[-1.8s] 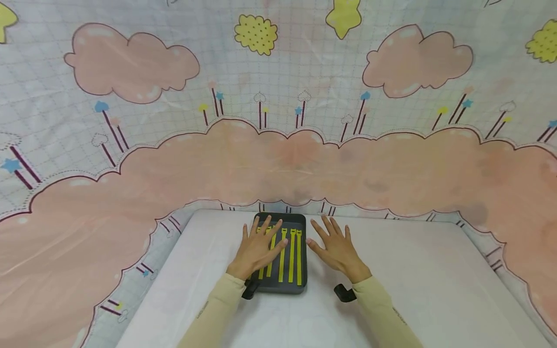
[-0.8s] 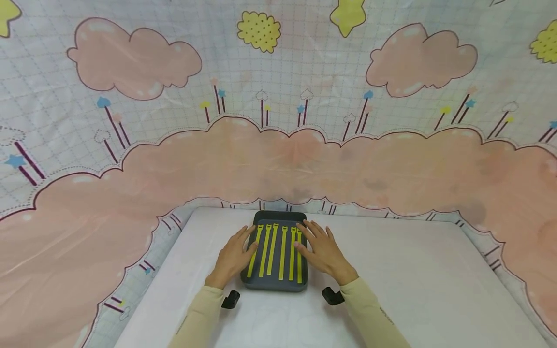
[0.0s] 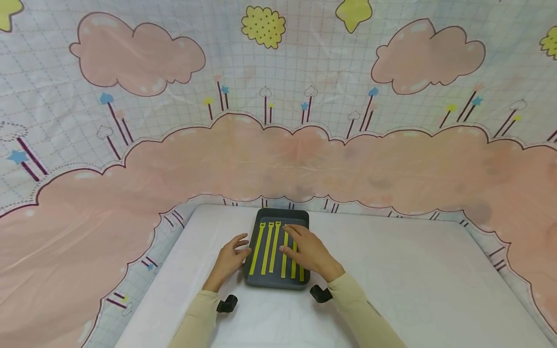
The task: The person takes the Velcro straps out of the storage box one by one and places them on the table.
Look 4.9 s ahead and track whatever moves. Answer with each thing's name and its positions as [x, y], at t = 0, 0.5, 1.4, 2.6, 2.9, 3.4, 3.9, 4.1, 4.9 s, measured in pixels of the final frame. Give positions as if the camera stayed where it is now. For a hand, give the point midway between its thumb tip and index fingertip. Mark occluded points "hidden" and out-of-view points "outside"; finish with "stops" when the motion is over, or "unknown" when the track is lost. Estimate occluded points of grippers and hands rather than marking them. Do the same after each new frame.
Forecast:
right hand: [276, 238] [262, 243] [253, 239] [250, 245] [250, 247] [250, 247] [250, 245] [252, 243] [256, 237]

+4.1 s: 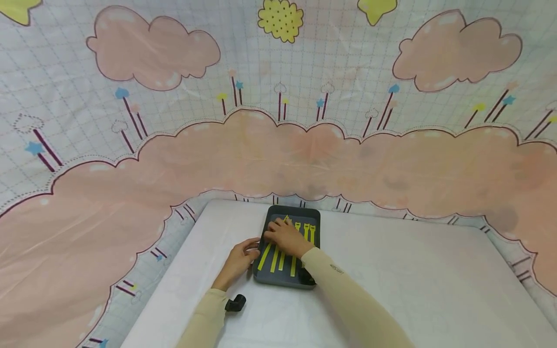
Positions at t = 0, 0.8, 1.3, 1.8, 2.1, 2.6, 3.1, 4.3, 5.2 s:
yellow Velcro strap: [268, 246] [270, 241] [279, 234] [285, 231] [291, 229] [303, 232] [314, 230] [336, 238] [334, 242]
right hand: [262, 241] [267, 235] [275, 231] [278, 229] [284, 227] [294, 224] [306, 223] [329, 233] [325, 237]

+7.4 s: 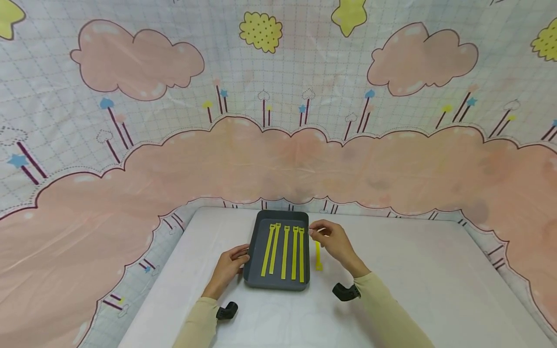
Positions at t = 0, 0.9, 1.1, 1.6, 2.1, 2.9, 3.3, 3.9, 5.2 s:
right hand: [303, 230] [279, 247] [276, 248] [266, 248] [261, 247] [261, 245] [259, 244] [258, 246] [259, 236]

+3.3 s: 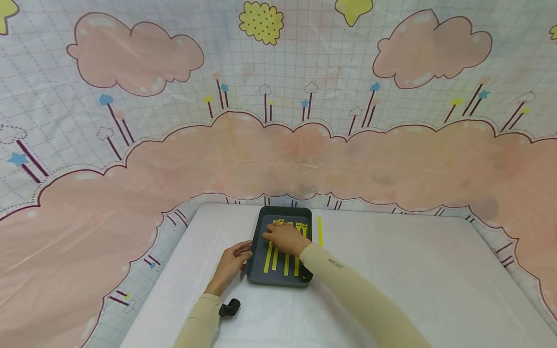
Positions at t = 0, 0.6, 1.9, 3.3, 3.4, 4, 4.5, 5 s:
yellow Velcro strap: [270, 246] [269, 246] [267, 237] [283, 229] [283, 229] [290, 232] [304, 230] [320, 230]
right hand: [262, 240] [260, 242] [261, 233] [276, 223] [277, 224] [284, 227] [299, 224] [314, 225]

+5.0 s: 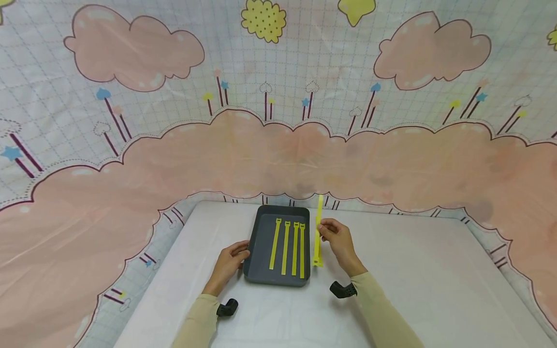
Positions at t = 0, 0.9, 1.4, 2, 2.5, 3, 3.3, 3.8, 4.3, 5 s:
yellow Velcro strap: [319, 230] [330, 236] [330, 237] [330, 238] [330, 241] stops
right hand: [312, 225] [324, 230] [325, 233] [325, 234] [325, 237] [326, 235] [326, 234] [325, 230] [321, 226] [308, 224]

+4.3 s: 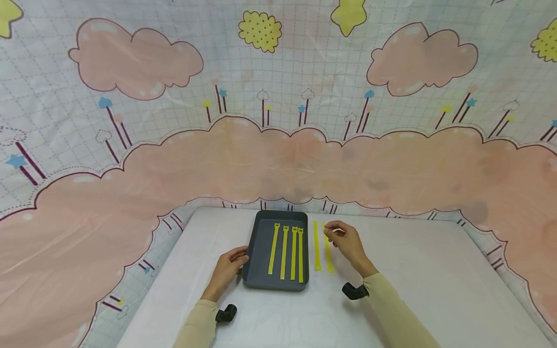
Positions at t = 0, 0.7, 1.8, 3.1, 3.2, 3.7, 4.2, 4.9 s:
right hand: [318, 229] [306, 227] [275, 240] [262, 249] stops

